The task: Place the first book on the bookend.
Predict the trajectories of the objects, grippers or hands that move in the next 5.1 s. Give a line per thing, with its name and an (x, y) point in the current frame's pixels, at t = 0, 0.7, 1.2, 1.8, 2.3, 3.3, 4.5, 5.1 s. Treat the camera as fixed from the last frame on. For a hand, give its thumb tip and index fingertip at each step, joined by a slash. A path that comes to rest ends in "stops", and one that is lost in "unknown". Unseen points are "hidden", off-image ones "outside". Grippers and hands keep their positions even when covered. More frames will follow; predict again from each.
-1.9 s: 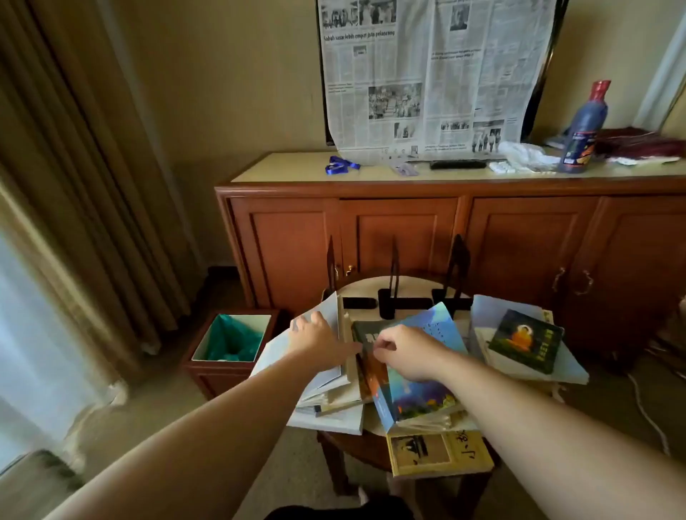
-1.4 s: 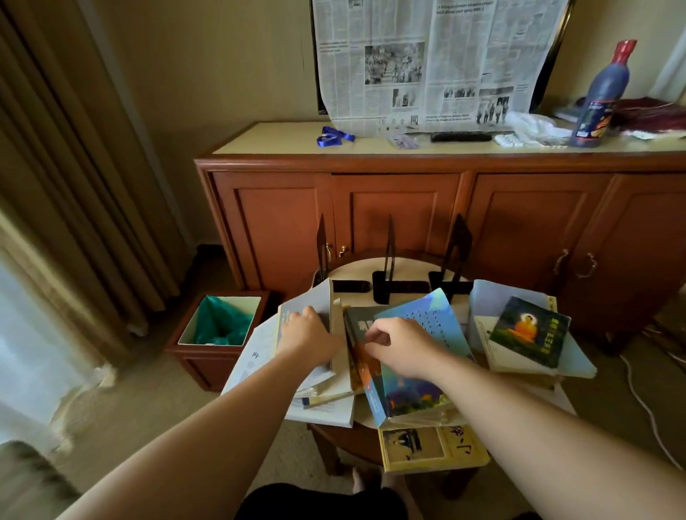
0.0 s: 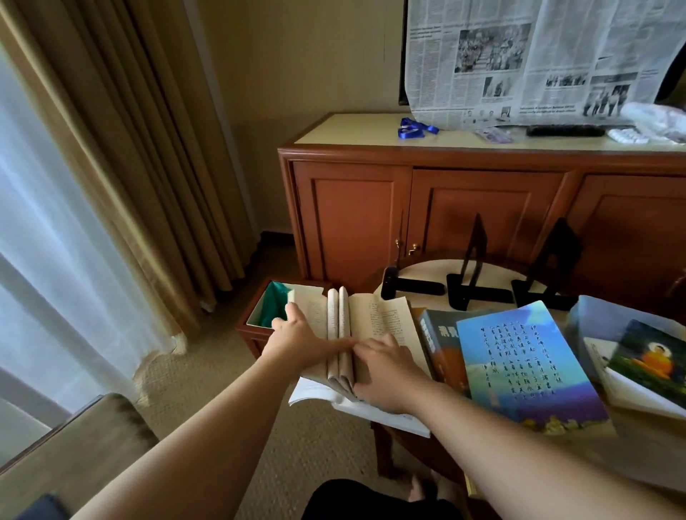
gray paperback book: (349, 338) (347, 343) (348, 344) (350, 349) (350, 352) (366, 351) stops
left hand: (360, 337)/(295, 308) (337, 355)/(288, 311) (347, 351)/(294, 302) (338, 360)/(287, 312) (335, 357)/(281, 314) (389, 398)/(378, 336) (390, 404)/(377, 330) (390, 395)/(377, 334)
right hand: (351, 377)/(348, 349) (378, 343)/(395, 342) (362, 378)/(373, 320) (407, 381)/(391, 356) (365, 378)/(371, 341) (392, 372)/(383, 326) (384, 356)/(380, 318) (375, 384)/(384, 339)

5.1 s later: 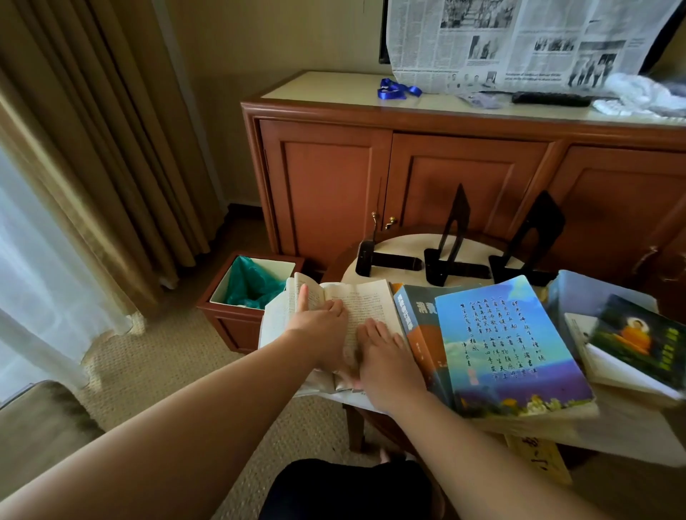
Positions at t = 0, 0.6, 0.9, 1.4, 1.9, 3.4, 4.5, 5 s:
left hand: (363, 375)/(350, 311) (332, 312)/(334, 316) (328, 316)/(350, 301) (347, 349)/(344, 300) (365, 367)/(347, 297) (367, 377)/(347, 297) (317, 314)/(295, 277) (326, 315)/(310, 312)
right hand: (348, 364)/(359, 317) (337, 329)/(364, 309) (342, 359)/(358, 298) (383, 355)/(362, 313) (372, 360)/(368, 322) (360, 314)/(356, 286) (362, 345)/(362, 314) (361, 342)/(359, 321)

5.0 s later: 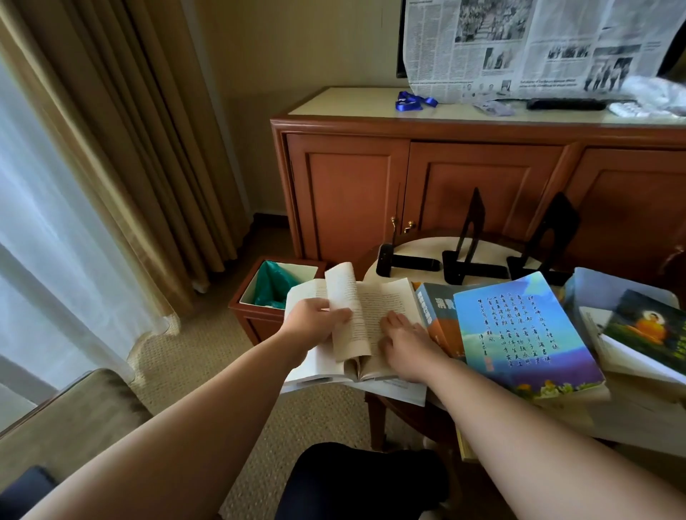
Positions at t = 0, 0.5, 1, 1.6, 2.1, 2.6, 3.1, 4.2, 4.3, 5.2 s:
gray paperback book: (353, 327) (357, 325) (351, 325) (353, 332) (351, 335) (354, 338) (353, 336) (349, 345) (350, 345) (378, 328)
left hand: (350, 309)/(335, 307) (376, 302)/(364, 285) (379, 348)/(378, 303) (387, 376)/(367, 301) (385, 379)/(366, 294) (390, 379)/(365, 295) (386, 380)/(365, 296) (320, 340)/(293, 356) (320, 344)/(294, 358) (362, 314)/(368, 318)
right hand: (382, 335)/(380, 316) (365, 327)/(390, 281) (411, 345)/(414, 295) (381, 354)/(379, 335) (378, 305)/(374, 284) (381, 361)/(376, 326) (373, 310)/(377, 289) (385, 352)/(395, 323) (385, 352)/(394, 323) (411, 304)/(405, 302)

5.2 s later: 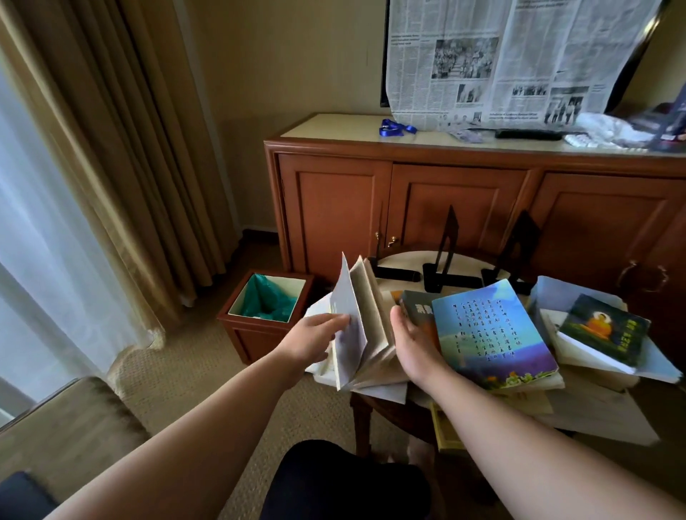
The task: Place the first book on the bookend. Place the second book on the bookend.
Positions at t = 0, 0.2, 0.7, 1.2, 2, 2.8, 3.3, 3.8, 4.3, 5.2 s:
gray paperback book: (361, 325) (370, 328) (373, 328) (389, 272) (443, 231) (440, 234) (435, 231) (429, 239) stops
blue book with calligraphy cover: (492, 336) (492, 336) (492, 336) (492, 336) (492, 336) (492, 336) (479, 345) (490, 338) (502, 339) (462, 328)
left hand: (346, 315)/(352, 320) (364, 350)/(364, 339) (354, 342)/(345, 330) (375, 287)/(380, 267) (437, 261)/(431, 227) (444, 267)/(426, 238) (443, 277)/(426, 253) (466, 339)/(459, 327) (530, 392)/(498, 339) (424, 351)/(429, 339)
right hand: (391, 305)/(387, 306) (388, 332)/(387, 321) (390, 344)/(403, 310) (404, 280)/(414, 249) (424, 307)/(432, 288) (425, 309)/(431, 290) (459, 310)/(472, 279) (506, 315)/(530, 300) (571, 362)/(545, 365) (476, 352)/(470, 328)

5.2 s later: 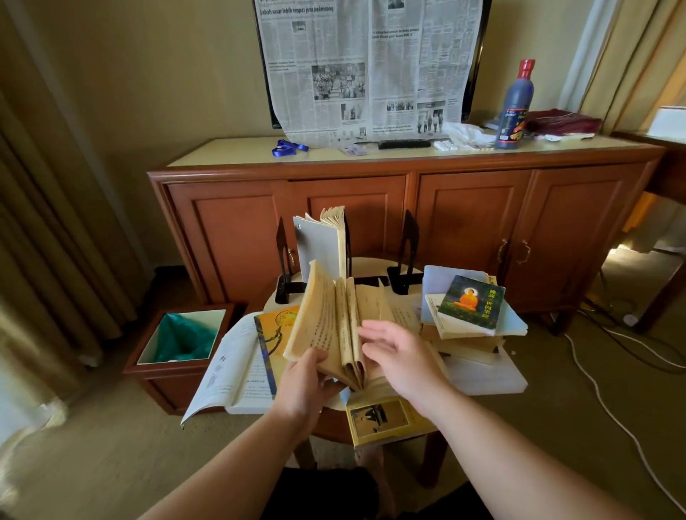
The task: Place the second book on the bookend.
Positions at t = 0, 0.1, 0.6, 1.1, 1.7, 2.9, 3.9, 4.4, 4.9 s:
blue book with calligraphy cover: (352, 327) (346, 330) (336, 332) (351, 333) (351, 329) (336, 345) (344, 345) (338, 349) (342, 353)
left hand: (325, 356)/(329, 344) (318, 362)/(324, 354) (317, 348)/(282, 342) (334, 351)/(324, 314) (353, 361)/(349, 345) (369, 357)/(357, 331) (378, 370)/(359, 323) stops
right hand: (366, 346)/(360, 325) (357, 350)/(352, 330) (339, 358)/(340, 346) (355, 373)/(357, 351) (363, 375)/(383, 332) (388, 364)/(383, 357) (382, 363)/(377, 326) (382, 349)/(373, 321) (377, 337)/(368, 308)

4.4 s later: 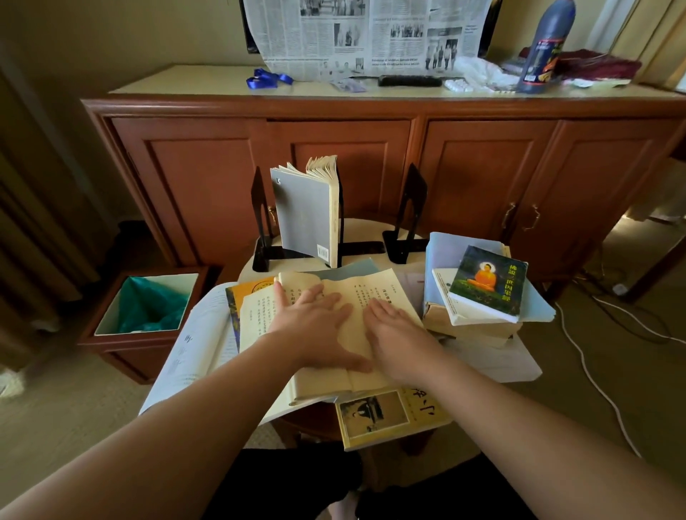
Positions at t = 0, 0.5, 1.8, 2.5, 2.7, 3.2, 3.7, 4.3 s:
left hand: (373, 363)/(353, 301) (375, 362)/(353, 301) (358, 274)/(339, 248) (386, 368)/(360, 294) (381, 378)/(351, 304) (380, 380)/(348, 300) stops
right hand: (378, 331)/(368, 297) (373, 316)/(363, 281) (375, 345)/(401, 282) (414, 346)/(400, 335) (380, 347)/(365, 318) (366, 308)/(360, 276) (397, 365)/(382, 345) (365, 298)/(354, 270)

